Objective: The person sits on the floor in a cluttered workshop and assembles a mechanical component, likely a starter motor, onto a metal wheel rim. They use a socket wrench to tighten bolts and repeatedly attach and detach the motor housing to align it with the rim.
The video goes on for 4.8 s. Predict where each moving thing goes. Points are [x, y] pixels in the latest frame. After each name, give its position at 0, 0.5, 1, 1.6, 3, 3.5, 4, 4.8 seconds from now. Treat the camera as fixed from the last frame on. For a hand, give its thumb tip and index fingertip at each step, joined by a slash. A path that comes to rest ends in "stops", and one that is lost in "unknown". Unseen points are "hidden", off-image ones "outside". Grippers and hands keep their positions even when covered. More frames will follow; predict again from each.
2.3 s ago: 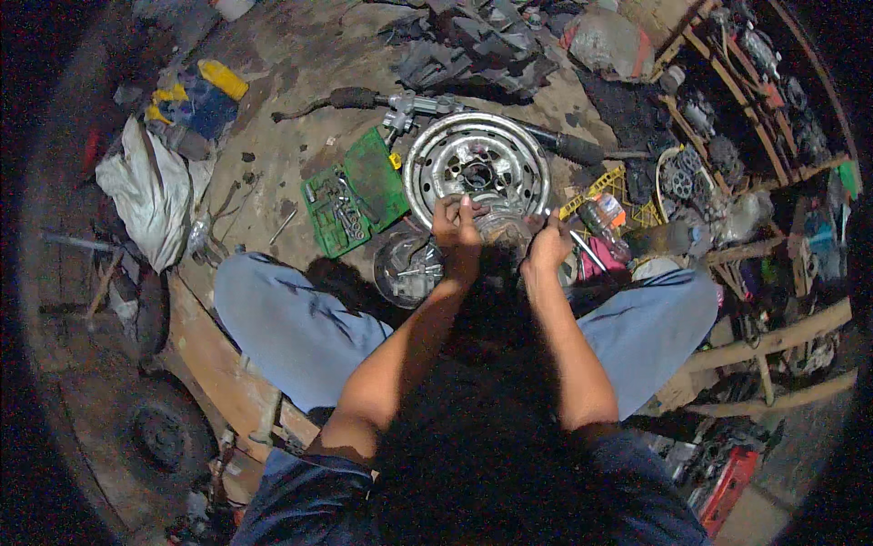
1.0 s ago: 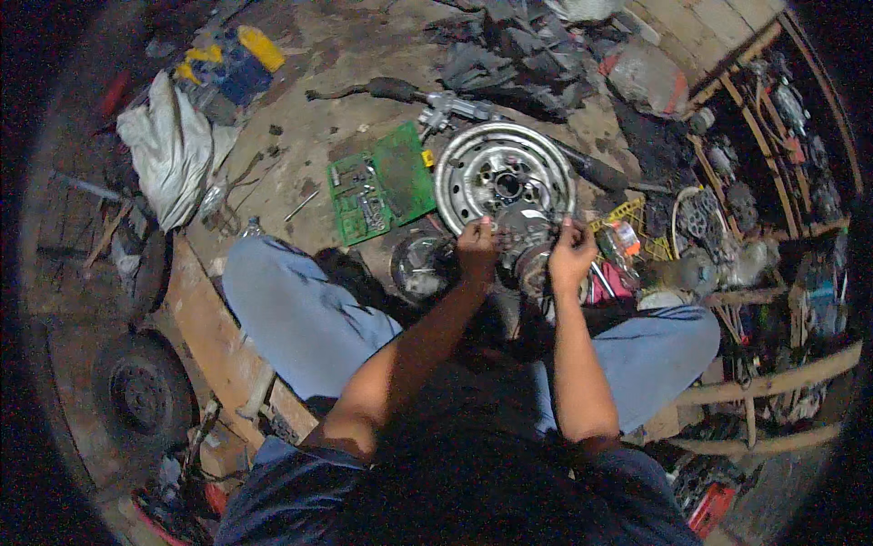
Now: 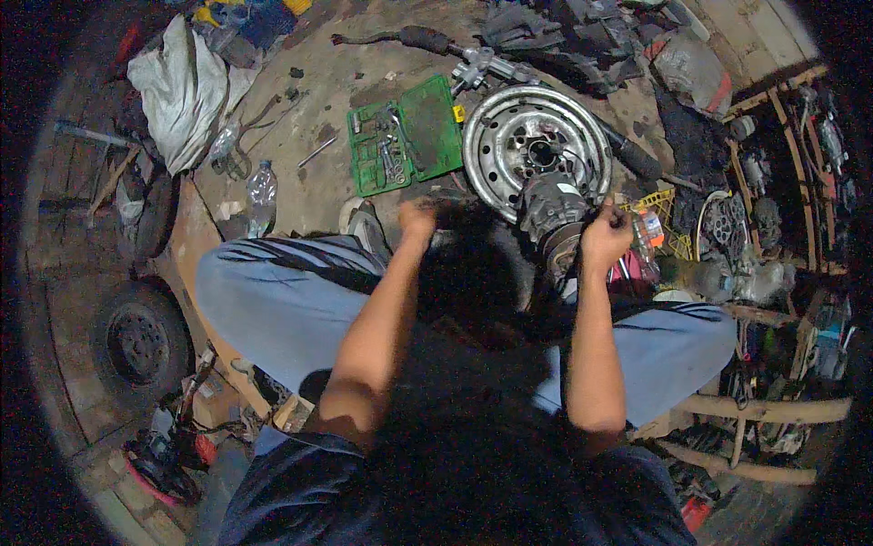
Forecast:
metal compressor with pulley: [555, 218] [555, 218] [555, 218] [555, 218] [557, 219] [550, 189] [523, 195] [547, 202]
left hand: [445, 206]/[436, 208] [456, 219]/[446, 218] [555, 195]/[558, 197] [406, 162]/[396, 166] [531, 170]/[525, 181] [506, 148]/[497, 157] [478, 160]/[468, 179] [519, 159]/[509, 154]
right hand: [608, 198]/[610, 209] [604, 186]/[606, 194] [567, 214]/[574, 197] [581, 198]/[588, 196] [589, 241]/[580, 242] [593, 202]/[586, 201] [579, 198]/[570, 195] [602, 264]/[606, 263]

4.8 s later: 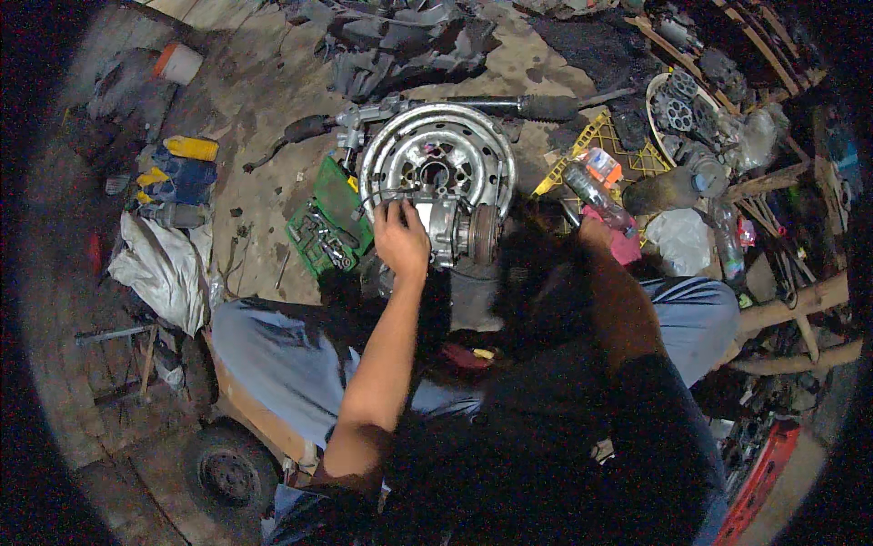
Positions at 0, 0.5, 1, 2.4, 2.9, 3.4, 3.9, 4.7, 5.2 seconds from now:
metal compressor with pulley: [445, 229] [445, 225] [454, 229] [460, 230] [464, 226] [447, 225] [436, 232] stops
hammer with chrome handle: [581, 222] [575, 174] [525, 208] [558, 207] [574, 184] [579, 181] [598, 236] stops
left hand: [404, 204]/[397, 204] [416, 199]/[405, 197] [418, 202]/[404, 192] [422, 204]/[409, 192] [425, 204]/[413, 199] [403, 204]/[394, 196] [394, 209]/[386, 201] stops
right hand: [579, 228]/[584, 223] [551, 156]/[563, 133] [514, 218]/[477, 187] [533, 220]/[521, 197] [538, 203]/[535, 187] [559, 166]/[561, 140] [548, 214]/[548, 208] [495, 228]/[497, 211] [487, 228]/[495, 206]

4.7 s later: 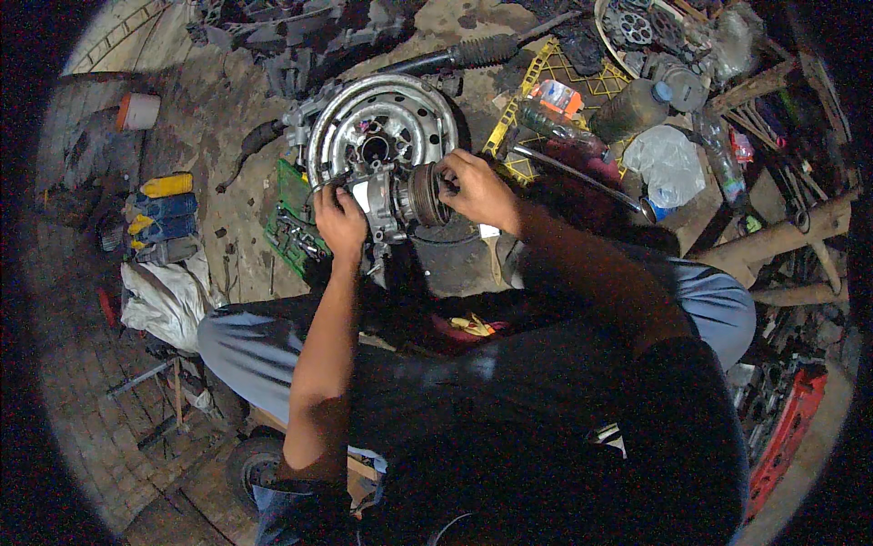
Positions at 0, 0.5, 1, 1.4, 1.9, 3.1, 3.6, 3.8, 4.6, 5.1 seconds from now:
left hand: [340, 191]/[334, 185] [341, 190]/[335, 184] [341, 192]/[336, 186] [340, 200]/[333, 190] [336, 211]/[330, 202] [333, 215]/[326, 207] [337, 215]/[331, 206] [338, 216]/[333, 208] [342, 207]/[336, 196] [346, 191]/[340, 182]
right hand: [444, 188]/[442, 170] [434, 190]/[442, 165] [433, 179]/[445, 171] [440, 207]/[445, 177] [419, 233]/[438, 170] [416, 206]/[440, 179] [421, 198]/[442, 182] [427, 200]/[444, 181] [432, 188]/[444, 173] [449, 174]/[460, 163]

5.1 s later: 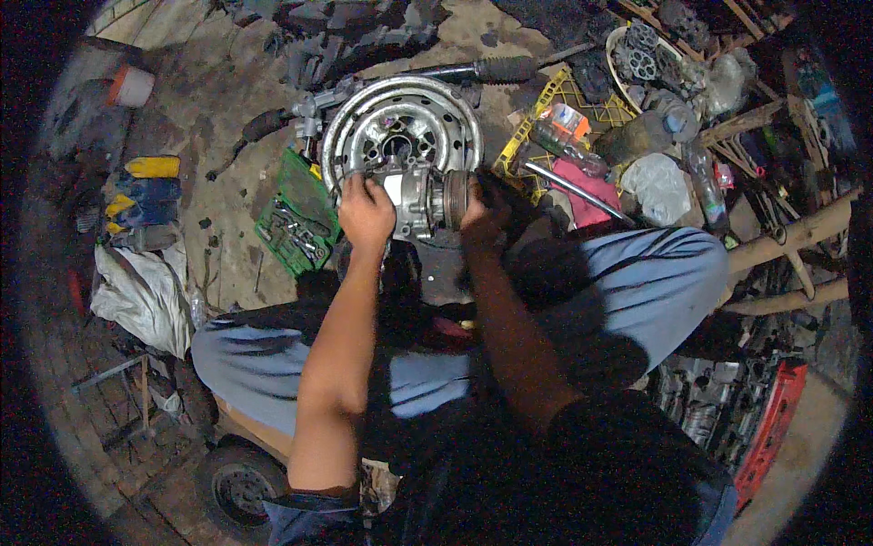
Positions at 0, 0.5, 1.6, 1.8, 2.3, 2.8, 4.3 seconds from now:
left hand: [368, 185]/[361, 176] [438, 191]/[416, 168] [454, 227]/[453, 162] stops
right hand: [470, 179]/[478, 171] [569, 179]/[569, 171] [471, 230]/[472, 200] [471, 231]/[473, 201] [475, 231]/[475, 206] [457, 199]/[468, 164] [487, 151]/[467, 175]

